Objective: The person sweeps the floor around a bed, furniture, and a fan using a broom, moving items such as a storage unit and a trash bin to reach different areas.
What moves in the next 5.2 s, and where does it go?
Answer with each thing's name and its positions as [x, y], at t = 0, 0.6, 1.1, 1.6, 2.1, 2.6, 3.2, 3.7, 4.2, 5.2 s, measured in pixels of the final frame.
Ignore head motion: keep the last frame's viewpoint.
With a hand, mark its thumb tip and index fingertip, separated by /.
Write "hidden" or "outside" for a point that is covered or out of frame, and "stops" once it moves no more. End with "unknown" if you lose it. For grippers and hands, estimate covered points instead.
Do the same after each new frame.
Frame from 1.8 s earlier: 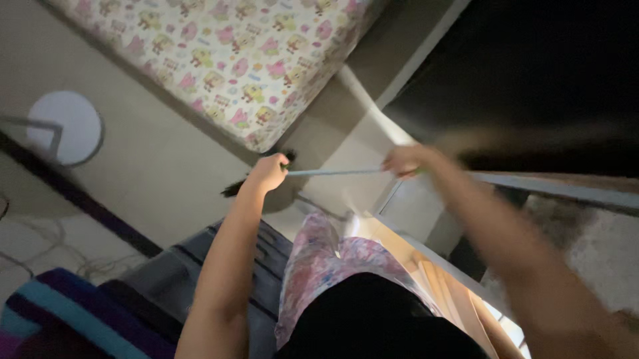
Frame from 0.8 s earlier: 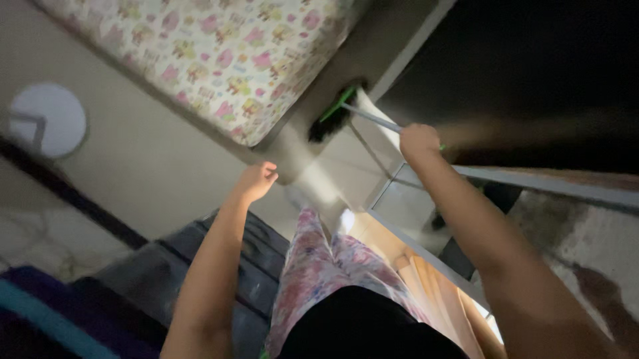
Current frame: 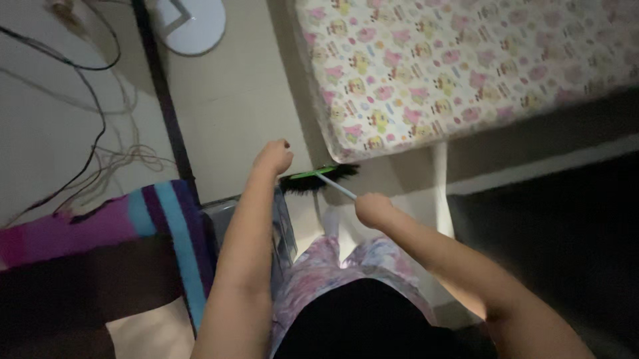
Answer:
green broom with black bristles and grey handle: [329, 182] [277, 77] [296, 109] [315, 234] [257, 106] [263, 141] [150, 53] [154, 145] [111, 63] outside
left hand: [290, 156]/[286, 148] [261, 131]/[253, 122] [262, 140]/[253, 135] [261, 193]/[253, 191] [258, 207]/[250, 204] [226, 137]/[222, 128] [75, 82]/[78, 73] [37, 108]/[46, 95] [41, 72]/[51, 70] [71, 101]/[77, 98]
right hand: [365, 212]/[365, 213] [323, 95]/[327, 92] outside/[346, 9] [333, 186]/[330, 183] [279, 62]/[284, 55] [280, 101]/[284, 102] outside [179, 124]/[182, 122] [134, 21]/[140, 21] outside

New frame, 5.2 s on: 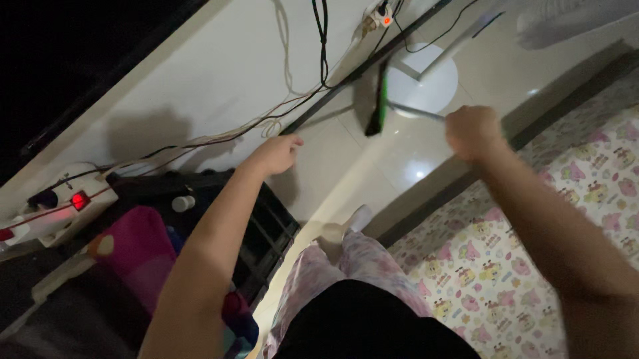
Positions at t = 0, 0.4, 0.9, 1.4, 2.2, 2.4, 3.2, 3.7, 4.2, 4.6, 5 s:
green broom with black bristles and grey handle: [401, 108] [333, 219] [449, 120] [430, 189] [441, 205] [426, 198] [630, 80] [521, 86] [535, 127] [449, 103] [432, 126]
white pedestal fan: [437, 62] [437, 62] [437, 62] [437, 62] [437, 62] [437, 62] [437, 62] [437, 62] [437, 62] [437, 62] [536, 28]
left hand: [294, 150]/[300, 142] [339, 148]/[337, 140] [366, 148]/[367, 140] [445, 101]/[448, 103] [441, 87]/[446, 82] [447, 88]/[453, 85] [444, 47]/[437, 45] [453, 32]/[441, 32] [439, 32]/[441, 28] [471, 29]/outside [482, 30]/[479, 2]
right hand: [460, 135]/[471, 139] [388, 227]/[392, 219] [487, 168]/[491, 167] [504, 210]/[503, 213] [486, 263]/[481, 266] [462, 214]/[460, 217] outside [537, 112]/[530, 122] [604, 194]/[600, 206] [505, 166]/[498, 161] [453, 167]/[450, 166]

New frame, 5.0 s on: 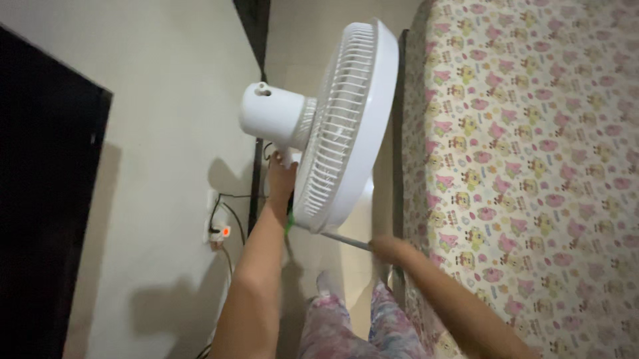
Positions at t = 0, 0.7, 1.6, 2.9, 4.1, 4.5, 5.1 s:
green broom with black bristles and grey handle: [334, 237] [376, 194] [443, 223] [385, 217] [324, 288] [335, 249] [346, 248]
white pedestal fan: [324, 135] [312, 137] hidden hidden outside [301, 355] [310, 331]
left hand: [295, 165]/[276, 152] [307, 143]/[306, 134] unknown
right hand: [378, 254]/[375, 251] [422, 214]/[417, 214] [560, 264]/[550, 259] [475, 222]/[469, 219] [361, 275]/[362, 271] [370, 253]/[370, 249] [367, 246]/[368, 241]

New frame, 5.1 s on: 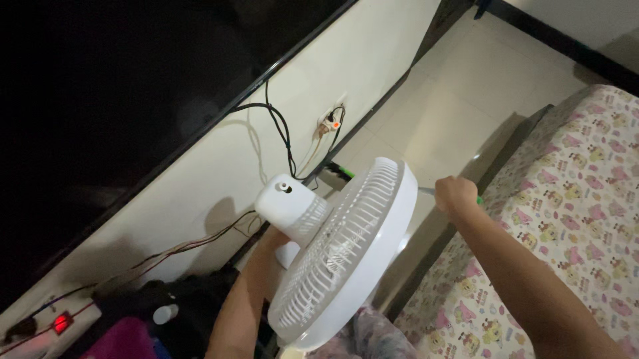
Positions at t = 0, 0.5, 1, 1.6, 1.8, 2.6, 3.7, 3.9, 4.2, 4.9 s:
green broom with black bristles and grey handle: [423, 189] [416, 207] [387, 193] [368, 166] [394, 145] [397, 150] [450, 157] [469, 122] [430, 147] [458, 129]
white pedestal fan: [334, 247] [347, 215] stops
left hand: [290, 231]/[290, 225] [276, 164]/[277, 163] [452, 99]/[451, 99] [429, 84]/[420, 83] [414, 96]/[403, 95] [473, 91]/[458, 91] [471, 114]/[450, 123] [465, 101]/[449, 109] [428, 106]/[416, 113] [424, 109]/[420, 109]
right hand: [444, 195]/[445, 196] [483, 188]/[481, 186] [416, 169]/[415, 169] [399, 167]/[399, 165] [421, 161]/[421, 162] [425, 168]/[423, 171] [478, 171]/[482, 169] [488, 154]/[489, 153] [485, 150]/[486, 154] [499, 141]/[498, 142]

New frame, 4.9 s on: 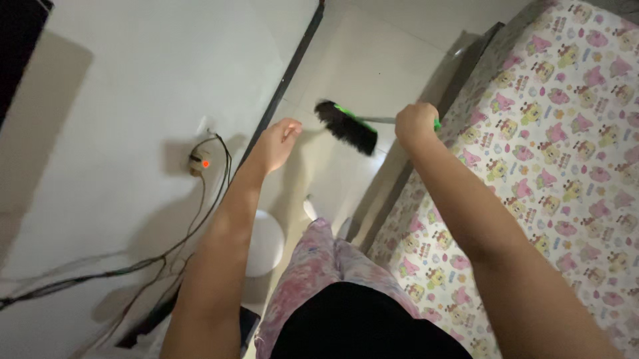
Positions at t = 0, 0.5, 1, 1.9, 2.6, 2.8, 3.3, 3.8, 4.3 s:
green broom with black bristles and grey handle: [361, 120] [295, 171] [339, 46] [416, 221] [355, 292] [410, 218] [428, 93] [423, 152] [427, 56]
left hand: [296, 131]/[297, 125] [293, 80]/[295, 79] [306, 67]/[306, 54] [461, 174]/[448, 162] [440, 219]/[427, 216] [451, 202]/[443, 202] [475, 71]/[472, 79] [467, 57]/[465, 67] [445, 2]/[441, 19]
right hand: [408, 131]/[410, 128] [335, 147]/[340, 145] [374, 64]/[376, 64] [434, 288]/[430, 291] [328, 277]/[328, 278] [380, 211]/[380, 212] [404, 127]/[402, 129] [419, 167]/[418, 175] [414, 70]/[411, 76]

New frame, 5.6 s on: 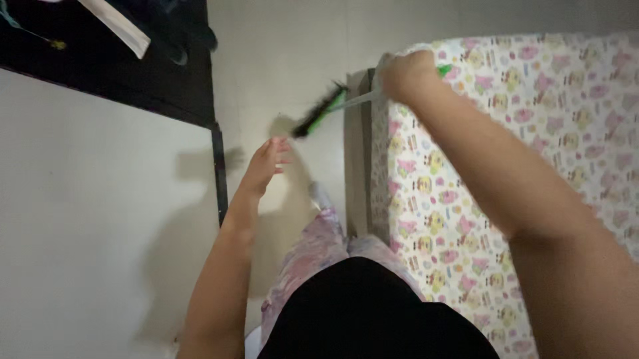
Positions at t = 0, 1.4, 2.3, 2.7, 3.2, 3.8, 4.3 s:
green broom with black bristles and grey handle: [344, 105] [283, 216] [264, 162] [259, 148] [253, 183] [263, 272] [250, 131]
left hand: [274, 139]/[285, 139] [223, 226]/[233, 211] [216, 218]/[225, 201] [223, 214]/[237, 196] [216, 184]/[229, 180] [201, 257]/[197, 256] [226, 251]/[218, 246]
right hand: [395, 81]/[396, 79] [300, 182]/[301, 179] [274, 132]/[274, 130] [286, 106]/[287, 102] [263, 116]/[259, 123] [278, 250]/[285, 246] [277, 81]/[286, 76]

